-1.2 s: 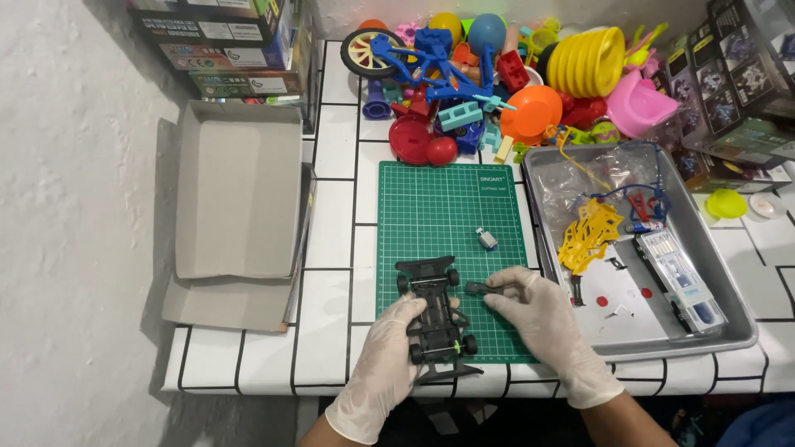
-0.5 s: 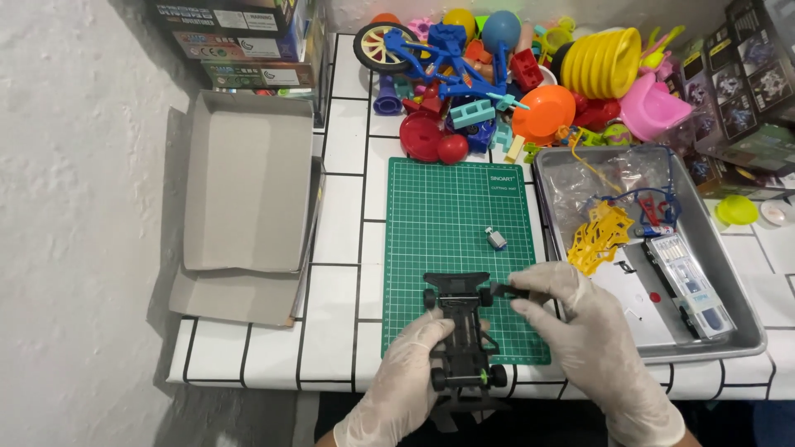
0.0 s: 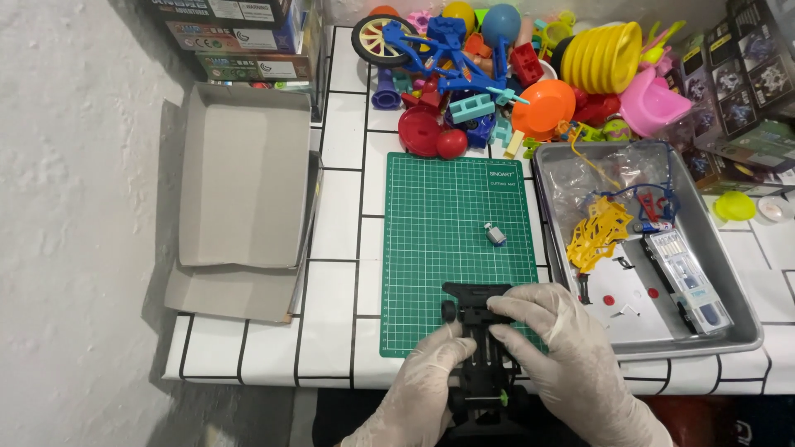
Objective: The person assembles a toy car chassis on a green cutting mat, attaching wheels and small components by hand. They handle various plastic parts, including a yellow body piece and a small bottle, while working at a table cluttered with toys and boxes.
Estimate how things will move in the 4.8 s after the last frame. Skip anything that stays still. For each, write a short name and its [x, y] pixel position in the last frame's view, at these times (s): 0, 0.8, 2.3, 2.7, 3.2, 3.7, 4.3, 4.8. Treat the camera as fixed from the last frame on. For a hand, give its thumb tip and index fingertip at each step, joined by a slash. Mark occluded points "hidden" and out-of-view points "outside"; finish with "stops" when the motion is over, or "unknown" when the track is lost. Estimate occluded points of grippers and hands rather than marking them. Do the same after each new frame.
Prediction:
black toy car chassis: [482, 358] [481, 357] [474, 365] [475, 365] [481, 372] [483, 374] [484, 370] [488, 368]
small black plastic cover piece: [483, 315] [480, 315] [476, 321] [478, 321] [480, 328] [483, 333] [483, 329] [487, 324]
left hand: [468, 339]/[488, 314] [466, 339]/[475, 317] [464, 323]/[502, 335] [464, 322]/[507, 334] [474, 339]/[504, 324] [472, 347]/[508, 333] [477, 344]/[507, 322] [477, 340]/[510, 325]
right hand: [497, 329]/[491, 301] [490, 323]/[487, 299] [496, 332]/[490, 312] [494, 332]/[492, 312] [497, 338]/[493, 319] [499, 342]/[495, 323] [502, 333]/[496, 314] [504, 334]/[493, 312]

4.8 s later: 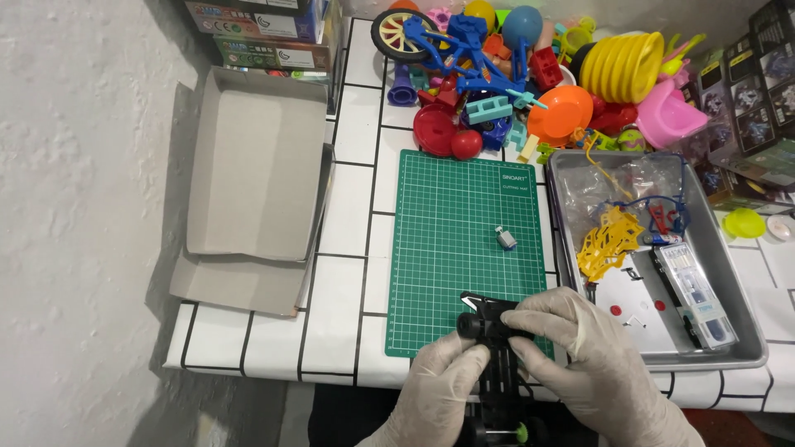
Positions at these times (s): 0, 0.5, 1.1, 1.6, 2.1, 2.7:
black toy car chassis: [498, 372] [493, 365] [487, 355] [492, 355] [483, 366] [495, 393]
small black plastic cover piece: [498, 328] [493, 316] [485, 306] [489, 305] [488, 315] [499, 356]
left hand: [490, 344]/[523, 330] [482, 329]/[511, 354] [474, 347]/[477, 321] [469, 313]/[502, 329] [478, 322]/[505, 329] [500, 443]/[492, 362]
right hand: [514, 338]/[505, 316] [511, 333]/[495, 312] [500, 318]/[489, 305] [508, 318]/[493, 305] [504, 337]/[496, 307] [509, 361]/[534, 351]

